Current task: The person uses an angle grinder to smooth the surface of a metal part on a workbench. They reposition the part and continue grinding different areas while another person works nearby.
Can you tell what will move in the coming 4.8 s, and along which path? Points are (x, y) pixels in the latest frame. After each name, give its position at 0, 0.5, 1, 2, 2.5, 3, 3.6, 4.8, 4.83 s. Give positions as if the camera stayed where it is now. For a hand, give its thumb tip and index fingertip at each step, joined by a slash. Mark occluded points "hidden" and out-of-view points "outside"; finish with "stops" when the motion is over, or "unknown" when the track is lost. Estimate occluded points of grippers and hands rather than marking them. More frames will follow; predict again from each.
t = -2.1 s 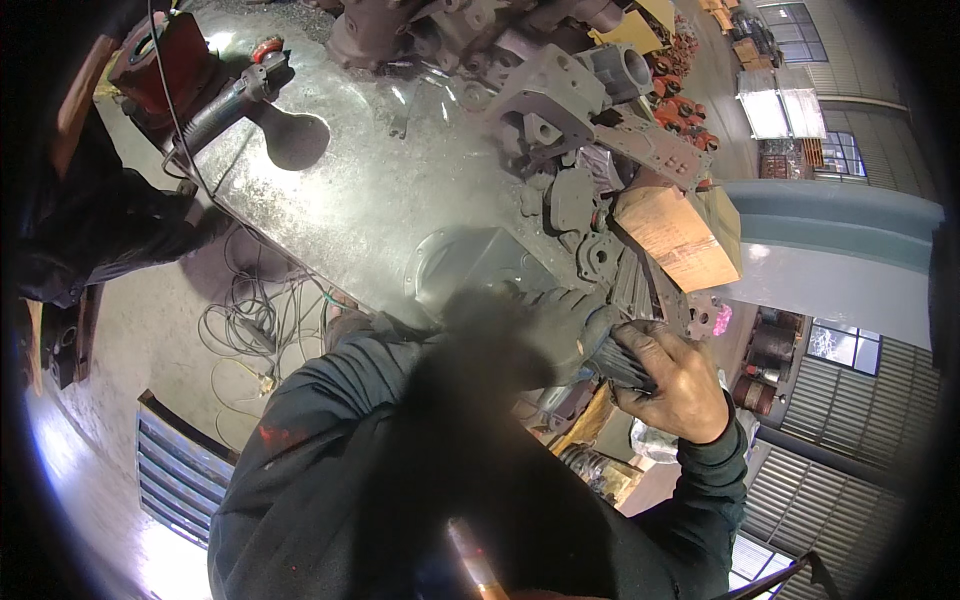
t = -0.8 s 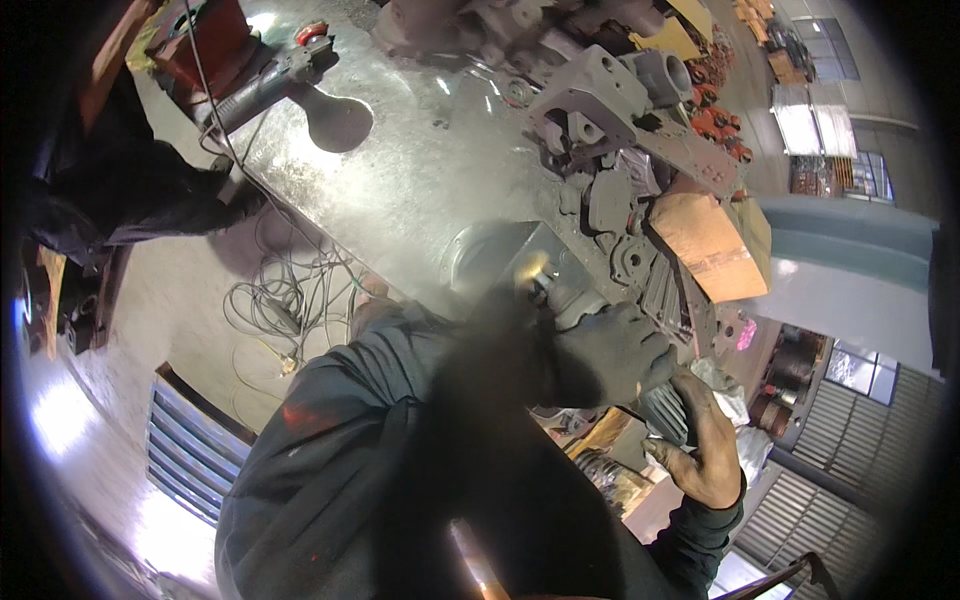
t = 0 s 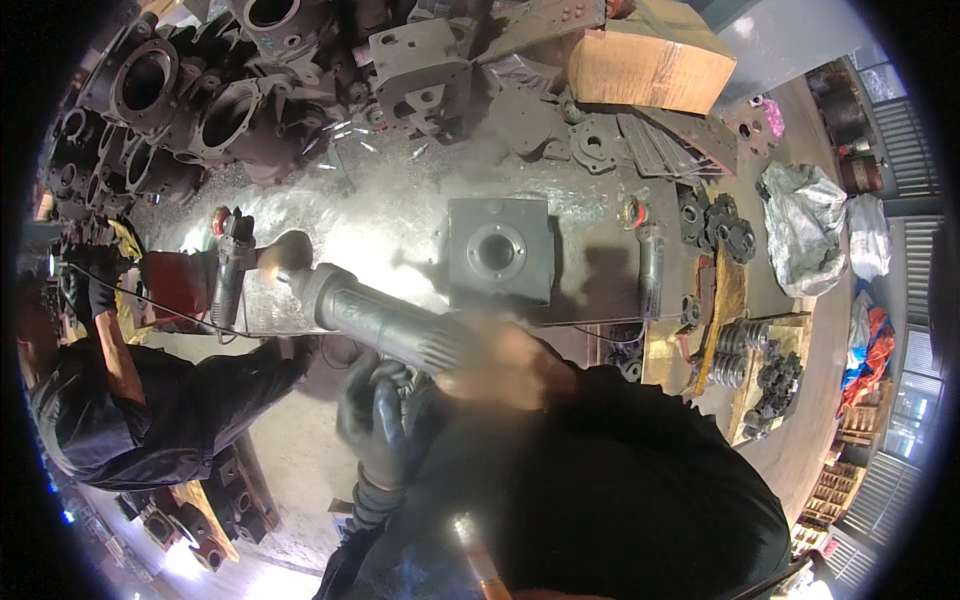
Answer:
gray straight die grinder: (369, 315) (313, 306) (313, 245) (311, 256) stops
gray cast metal housing: (499, 252) (499, 252) (501, 256) (507, 190) (522, 230) (512, 235) (488, 245) (512, 245) (512, 245)
angle grinder with red wire cup brush: (648, 255) (648, 255) (648, 255) (648, 255) (648, 255) (648, 255) (637, 239) (616, 304) (616, 305)
left hand: (399, 383)/(377, 363) (336, 318)/(340, 309) (330, 256)/(302, 258) (379, 279)/(374, 269) (468, 280)/(461, 255) (500, 246)/(465, 224) (465, 276)/(445, 245) (617, 386)/(611, 349) (616, 385)/(610, 348)
right hand: (459, 390)/(455, 330) (454, 363)/(459, 327) (551, 272)/(553, 264) (499, 242)/(505, 234) (533, 273)/(532, 263) (517, 285)/(519, 281) (622, 247)/(643, 244) (613, 321)/(611, 301) (615, 321)/(612, 301)

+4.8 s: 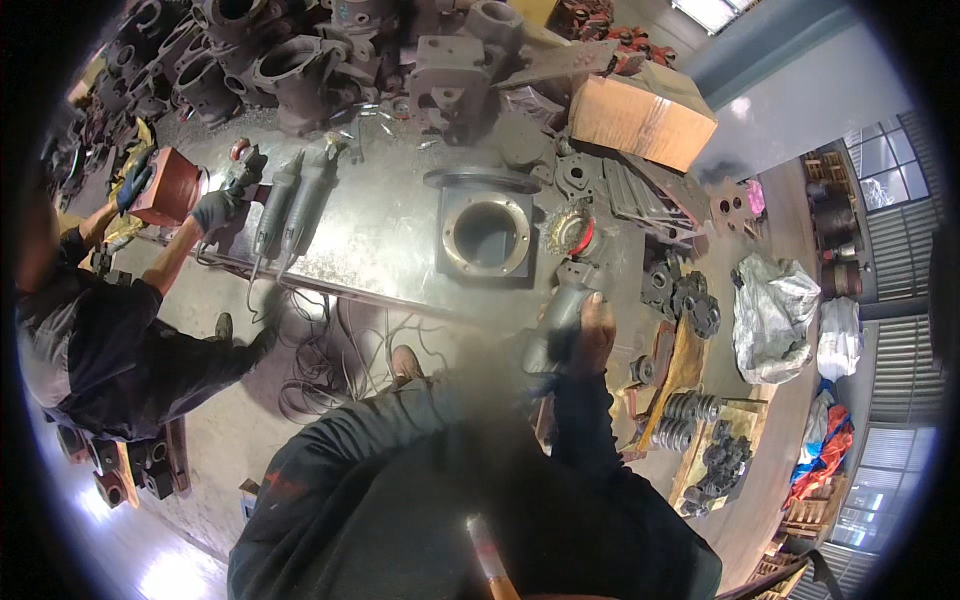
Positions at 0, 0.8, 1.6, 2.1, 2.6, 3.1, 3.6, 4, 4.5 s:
angle grinder with red wire cup brush: (567, 297) (576, 295) (517, 323) (502, 323) (478, 323) (476, 320) (482, 320) (473, 318) (459, 304)
left hand: (556, 370)/(555, 335) (541, 372)/(554, 354) (514, 400)/(524, 381) (487, 409)/(497, 392) (471, 413)/(482, 397) (471, 413)/(482, 397) (467, 410)/(478, 394) (468, 407)/(479, 392) (472, 397)/(486, 381)
right hand: (564, 309)/(564, 297) (568, 307)/(555, 301) (500, 348)/(500, 332) (476, 351)/(479, 320) (453, 354)/(459, 325) (450, 354)/(457, 321) (452, 350)/(457, 320) (446, 351)/(451, 318) (447, 344)/(449, 314)

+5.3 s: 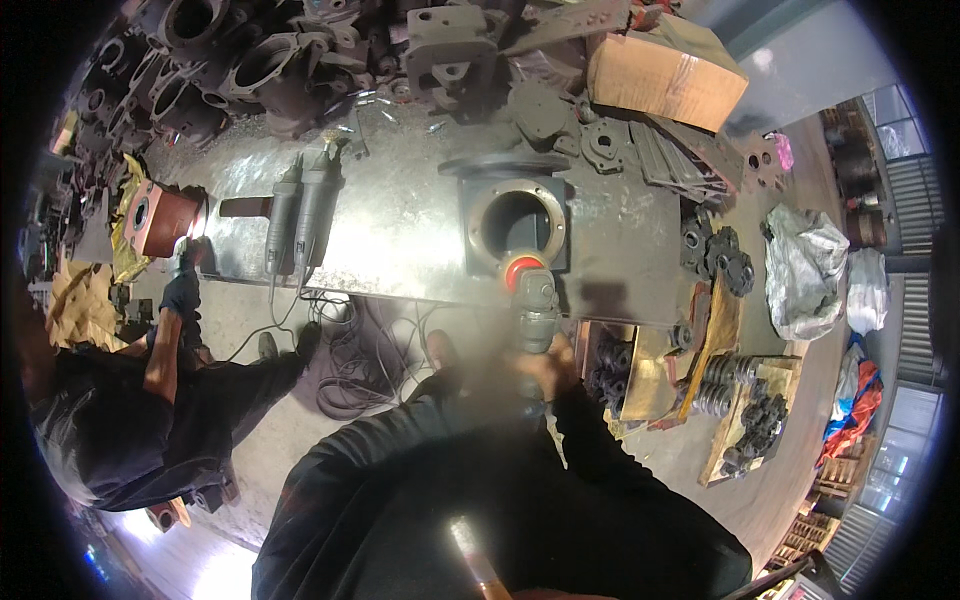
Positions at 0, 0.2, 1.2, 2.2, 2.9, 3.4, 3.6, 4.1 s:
angle grinder with red wire cup brush: (535, 322) (546, 321) (561, 303) (559, 282) (567, 273) (553, 253) (562, 260) (553, 248)
left hand: (546, 387)/(560, 369) (557, 385)/(571, 367) (543, 353)/(565, 338) (523, 332)/(545, 312) (531, 324)/(550, 301) (495, 319)/(541, 298) (492, 320)/(546, 296) (545, 324)/(547, 302)
right hand: (505, 360)/(509, 340) (520, 354)/(523, 338) (542, 332)/(536, 323) (541, 309)/(537, 290) (545, 295)/(541, 273) (538, 285)/(533, 266) (542, 282)/(539, 264) (534, 285)/(535, 270)

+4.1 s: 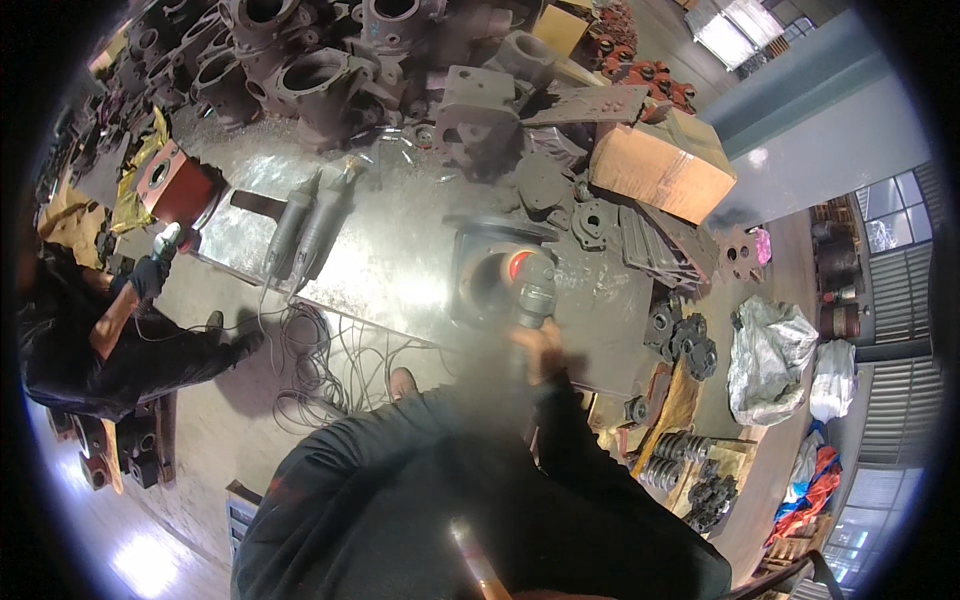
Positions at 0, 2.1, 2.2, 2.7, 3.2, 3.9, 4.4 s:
angle grinder with red wire cup brush: (530, 309) (505, 302) (495, 298) (474, 301) (454, 323) (462, 319) (464, 341)
left hand: (511, 375)/(515, 356) (489, 383)/(484, 374) (488, 382)/(486, 377) (478, 390)/(478, 390) (479, 398)/(488, 396) (505, 393)/(500, 380) (518, 408)/(510, 403)
right hand: (507, 338)/(511, 326) (487, 319)/(485, 315) (481, 321)/(480, 316) (464, 336)/(466, 321) (447, 359)/(449, 337) (463, 361)/(460, 344) (467, 377)/(462, 357)

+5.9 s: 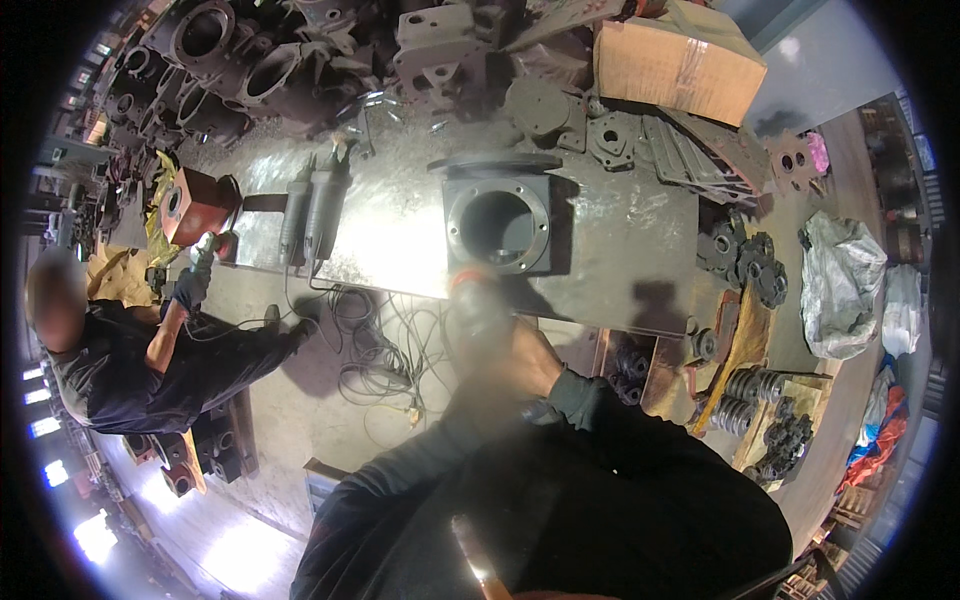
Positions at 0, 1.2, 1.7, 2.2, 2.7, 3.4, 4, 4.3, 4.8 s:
angle grinder with red wire cup brush: (483, 325) (481, 317) (515, 323) (527, 309) (511, 284) (501, 271) (505, 269) stops
left hand: (535, 399)/(540, 396) (510, 394)/(518, 393) (520, 371)/(519, 367) (576, 401)/(572, 386) (520, 380)/(523, 369) (507, 369)/(510, 365) (512, 365)/(514, 362) (513, 363)/(515, 360) (532, 354)/(533, 352)
right hand: (487, 362)/(483, 334) (478, 357)/(472, 326) (501, 360)/(503, 329) (512, 346)/(509, 328) (498, 330)/(498, 295) (490, 314)/(501, 291) (489, 311)/(500, 291) (492, 312)/(500, 292) (495, 305)/(502, 290)

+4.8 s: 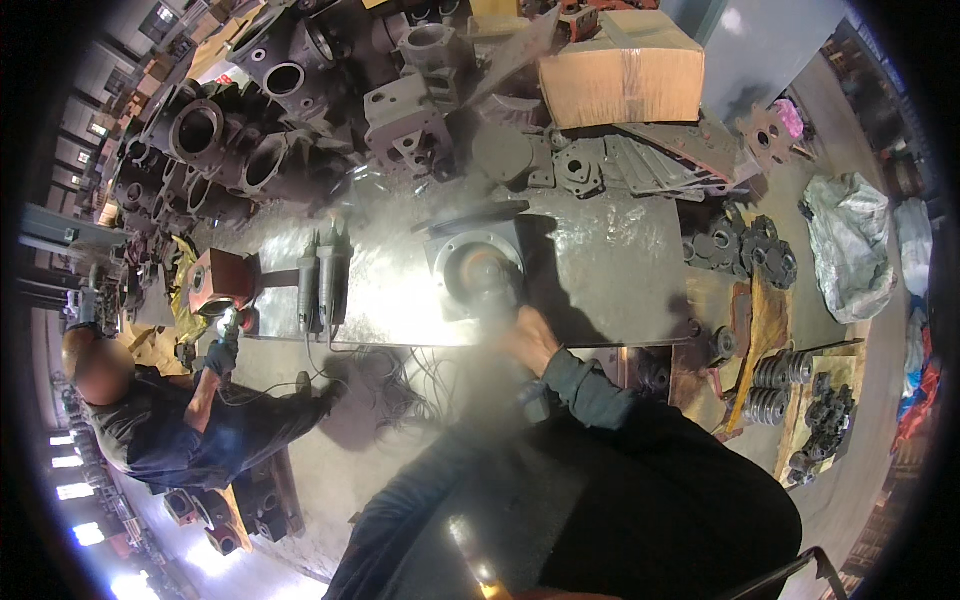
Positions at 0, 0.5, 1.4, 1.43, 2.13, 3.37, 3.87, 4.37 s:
angle grinder with red wire cup brush: (497, 304) (503, 299) (503, 297) (503, 297) (498, 298) (494, 295) (511, 291) (499, 297)
left hand: (531, 383)/(533, 381) (491, 363)/(491, 365) (470, 360)/(498, 356) (471, 359)/(498, 356) (463, 362)/(499, 355) (494, 356)/(507, 338) (541, 363)/(534, 349) (537, 376)/(533, 353)

